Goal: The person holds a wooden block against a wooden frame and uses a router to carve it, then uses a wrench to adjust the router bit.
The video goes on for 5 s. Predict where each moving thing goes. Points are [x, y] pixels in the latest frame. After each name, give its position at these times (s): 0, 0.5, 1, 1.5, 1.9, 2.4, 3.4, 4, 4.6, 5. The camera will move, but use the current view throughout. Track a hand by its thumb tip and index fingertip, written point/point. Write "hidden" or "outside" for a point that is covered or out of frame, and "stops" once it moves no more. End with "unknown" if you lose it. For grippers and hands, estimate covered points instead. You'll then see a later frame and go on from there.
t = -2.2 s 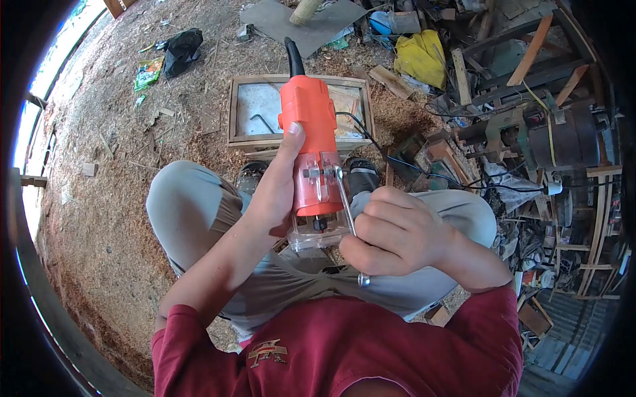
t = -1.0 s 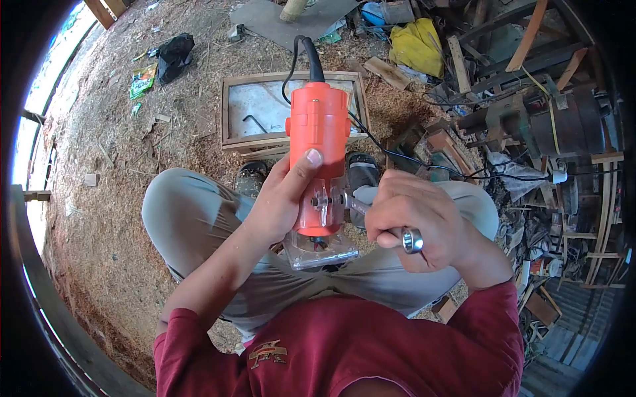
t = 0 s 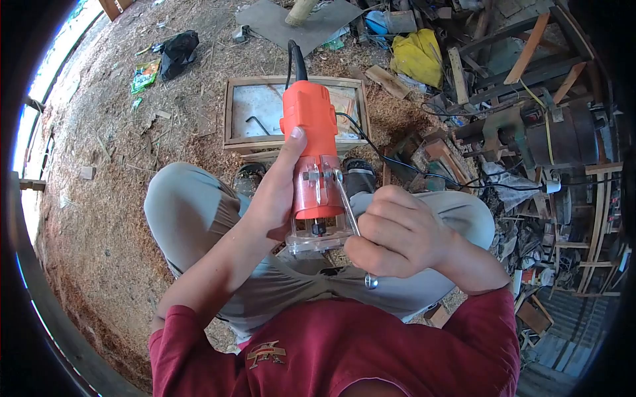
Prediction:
orange trim router: [313, 155] [310, 157] [312, 159] [297, 153] [238, 146] [216, 155] [292, 164] [308, 166] [308, 172] [307, 173]
silver combination wrench: [354, 226] [352, 232] [364, 230] [451, 164] [334, 138] [263, 119] [355, 106] [340, 119] [325, 138] [321, 141]
black hex key: [258, 123] [258, 123] [258, 123] [258, 123] [254, 121] [250, 119] [319, 143] [306, 155] [299, 167] [293, 169]
left hand: [294, 126]/[330, 152] [289, 129]/[328, 154] [295, 132]/[329, 158] [282, 127]/[313, 148] [215, 122]/[259, 140] [193, 137]/[233, 146] [266, 134]/[308, 149] [283, 132]/[326, 144] [284, 148]/[325, 158] [281, 149]/[322, 158]
right hand: [354, 244]/[354, 243] [346, 256]/[352, 247] [353, 262]/[360, 247] [466, 184]/[461, 175] [324, 148]/[329, 149] [263, 125]/[268, 123] [315, 115]/[320, 108] [299, 138]/[295, 128] [296, 157]/[291, 146] [288, 158]/[287, 149]

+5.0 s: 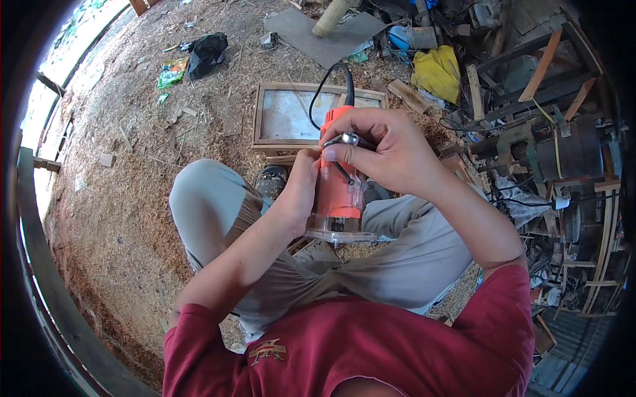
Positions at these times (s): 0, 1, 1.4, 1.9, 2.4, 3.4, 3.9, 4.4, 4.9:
orange trim router: [339, 173] [333, 166] [327, 159] [315, 145] [324, 136] [320, 133] [308, 133] [319, 140] [326, 143]
silver combination wrench: [359, 142] [350, 151] [339, 149] [416, 119] [472, 140] [406, 163] [368, 183] [381, 190] [401, 164]
black hex key: [336, 163] [313, 162] [299, 161] [273, 155] [276, 149] [274, 150] [267, 152] [276, 160] [290, 163]
left hand: [317, 149]/[352, 160] [272, 133]/[350, 157] [258, 135]/[342, 155] [221, 143]/[322, 130] [218, 143]/[333, 122] [215, 148]/[333, 119] [199, 153]/[320, 108] [207, 152]/[324, 121] [216, 153]/[329, 122]
right hand: [329, 154]/[328, 147] [336, 177]/[329, 160] [329, 171]/[322, 154] [438, 85]/[416, 118] [529, 124]/[471, 151] [463, 221]/[419, 196] [376, 254]/[369, 201] [383, 224]/[388, 199] [410, 175]/[399, 160]

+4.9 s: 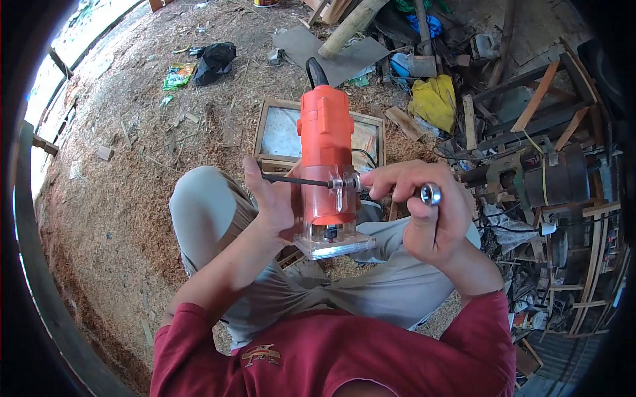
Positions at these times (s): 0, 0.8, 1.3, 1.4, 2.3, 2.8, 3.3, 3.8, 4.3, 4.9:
orange trim router: [328, 165] [335, 159] [331, 152] [332, 152] [332, 158] [327, 150] [321, 140] [363, 144] [362, 124] [332, 127]
silver combination wrench: [397, 189] [422, 174] [397, 215] [391, 217] [397, 219] [452, 176] [374, 170] hidden hidden hidden
black hex key: [293, 180] [294, 174] [285, 168] [286, 167] [291, 179] [293, 161] [289, 153] [335, 148] [338, 123] [313, 130]
left hand: [223, 162]/[332, 145] [230, 156]/[347, 148] [223, 153]/[335, 141] [224, 154]/[341, 142] [220, 161]/[341, 138] [237, 143]/[343, 151] [238, 138]/[327, 134] [302, 122]/[367, 142] [319, 100]/[361, 127] [299, 114]/[319, 123]
right hand: [405, 198]/[396, 185] [447, 167]/[425, 162] [391, 263]/[405, 231] [384, 265]/[400, 234] [377, 260]/[396, 228] [471, 186]/[464, 176] [362, 173]/[356, 179] [385, 162]/[361, 178] [377, 138]/[358, 149] [334, 139]/[329, 150]

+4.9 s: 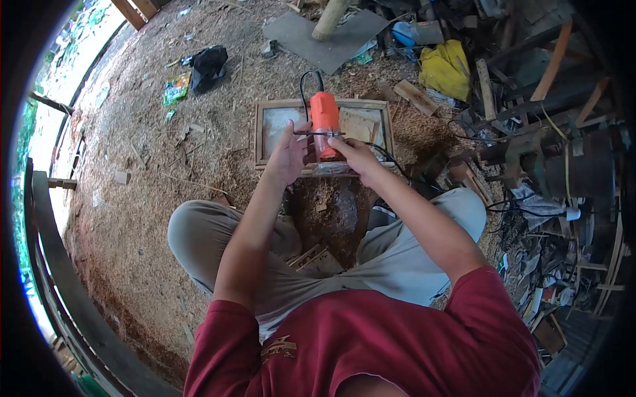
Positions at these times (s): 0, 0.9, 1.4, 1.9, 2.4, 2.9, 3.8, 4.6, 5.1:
silver combination wrench: hidden [335, 147] [347, 139] [360, 131] [339, 161] [344, 169] [338, 171] stops
black hex key: [307, 133] [301, 142] [300, 142] [302, 141] [293, 142] [278, 144] [308, 148] stops
left hand: [288, 121]/[314, 123] [294, 138]/[297, 138] [303, 140]/[296, 142] [307, 139]/[297, 133] [295, 139]/[284, 135] [274, 141]/[271, 136] [307, 148]/[304, 149] [308, 144]/[307, 149] [313, 145]/[312, 148]
right hand: [331, 140]/[330, 148] [325, 148]/[330, 155] [339, 136]/[344, 154] [361, 123]/[355, 123] [330, 173]/[334, 159] [336, 179]/[343, 167] [339, 180]/[341, 169] [339, 180]/[335, 164] [339, 181]/[333, 166]

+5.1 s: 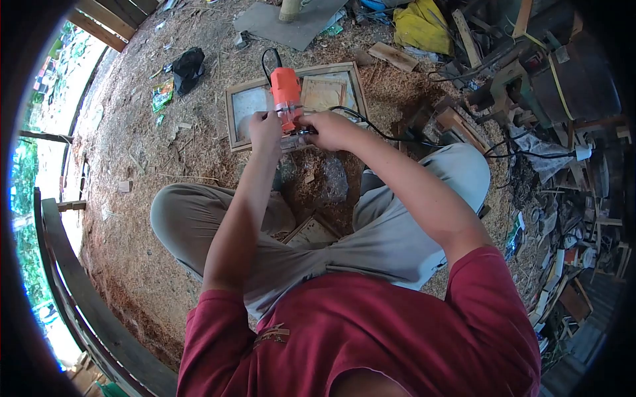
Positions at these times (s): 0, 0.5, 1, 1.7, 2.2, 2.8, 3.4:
silver combination wrench: [304, 131] [303, 132] [304, 131] [323, 85] [315, 102] [315, 108] [312, 110]
right hand: [304, 141]/[297, 127] [307, 141]/[301, 129] [306, 140]/[301, 129] [329, 71]/[329, 72] [319, 98]/[325, 100] [317, 108]/[314, 105] [314, 113]/[314, 108]

